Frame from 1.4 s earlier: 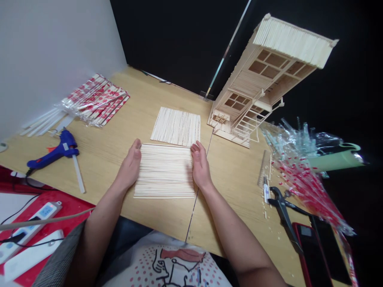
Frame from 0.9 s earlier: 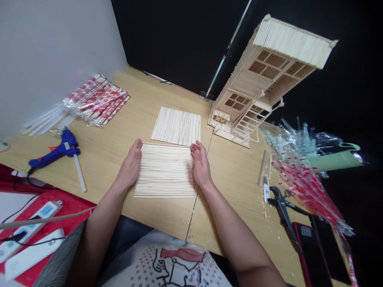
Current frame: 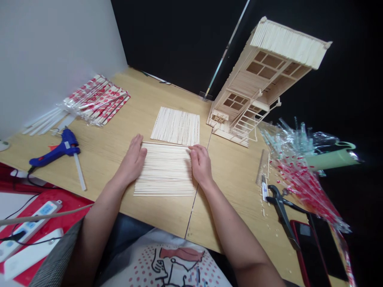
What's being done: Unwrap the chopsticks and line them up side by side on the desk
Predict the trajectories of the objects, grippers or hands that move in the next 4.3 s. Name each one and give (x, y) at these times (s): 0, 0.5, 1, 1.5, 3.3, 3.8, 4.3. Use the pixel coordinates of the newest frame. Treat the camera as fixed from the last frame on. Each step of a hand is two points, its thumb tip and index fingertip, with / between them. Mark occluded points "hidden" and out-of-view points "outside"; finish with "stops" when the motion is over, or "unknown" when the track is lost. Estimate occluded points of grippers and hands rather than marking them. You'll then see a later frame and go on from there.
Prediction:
left hand: (146, 148)/(143, 136) (151, 151)/(149, 141) (151, 152)/(150, 142) (152, 152)/(149, 143) (139, 163)/(138, 148) unknown
right hand: (194, 150)/(188, 147) (185, 154)/(187, 146) (184, 154)/(186, 146) (184, 155)/(185, 146) (193, 158)/(189, 148) (193, 157)/(189, 148) (204, 163)/(206, 152)

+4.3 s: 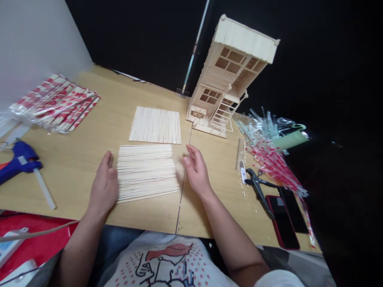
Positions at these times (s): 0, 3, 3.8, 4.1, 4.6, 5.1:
left hand: (114, 167)/(109, 152) (121, 169)/(114, 154) (136, 194)/(133, 175) (138, 195)/(136, 176) (146, 199)/(142, 174) (149, 200)/(145, 176)
right hand: (186, 159)/(187, 147) (168, 205)/(185, 170) (174, 191)/(180, 174) (173, 192)/(179, 173) (171, 194)/(178, 172) (167, 196)/(172, 175)

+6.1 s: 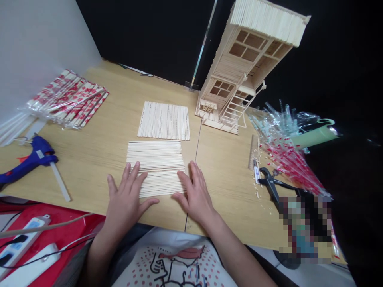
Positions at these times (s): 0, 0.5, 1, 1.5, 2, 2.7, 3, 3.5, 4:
small bunch of bare wooden chopsticks: (156, 183) (156, 184) (156, 185) (154, 189) (158, 198) (235, 168) (234, 165) stops
left hand: (158, 195)/(148, 171) (158, 196)/(147, 176) (158, 195)/(147, 173) (155, 198)/(148, 181) (155, 202)/(154, 187) (167, 168)/(159, 145) (173, 158)/(164, 139) unknown
right hand: (171, 193)/(179, 171) (171, 191)/(178, 169) (170, 191)/(177, 172) (159, 199)/(160, 181) (163, 198)/(163, 196) (235, 174)/(232, 171) (220, 163)/(228, 150) (189, 138)/(185, 132) (188, 139)/(184, 132)

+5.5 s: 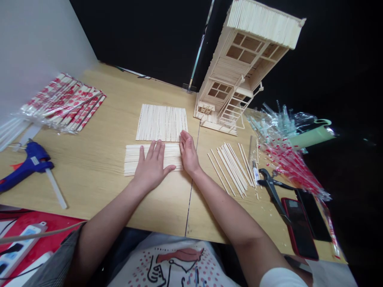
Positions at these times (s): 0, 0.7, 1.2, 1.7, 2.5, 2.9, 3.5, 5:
right hand: (188, 139)/(181, 131) (186, 140)/(178, 133) (185, 142)/(178, 134) (187, 141)/(180, 137) (185, 149)/(177, 147) (186, 148)/(179, 148) (187, 149)/(180, 150) (187, 153)/(180, 157)

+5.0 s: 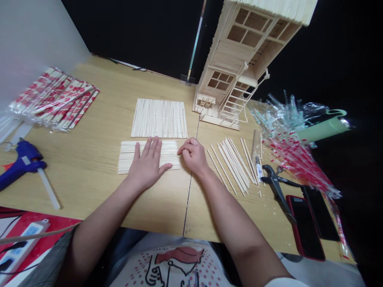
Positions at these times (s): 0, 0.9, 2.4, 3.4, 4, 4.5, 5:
right hand: (185, 149)/(177, 154) (184, 152)/(177, 159) (182, 158)/(178, 167) (180, 141)/(176, 132) (179, 138)/(175, 129) (175, 138)/(173, 129) (180, 140)/(177, 132)

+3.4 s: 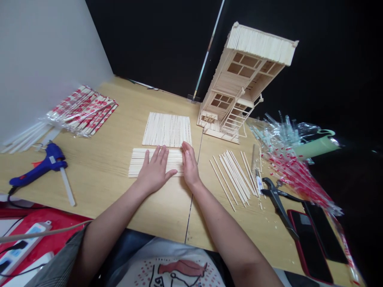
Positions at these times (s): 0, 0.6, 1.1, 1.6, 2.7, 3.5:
right hand: (187, 150)/(183, 142) (186, 147)/(183, 140) (182, 147)/(180, 139) (187, 149)/(184, 142) (303, 230)/(315, 234) (292, 234)/(316, 236)

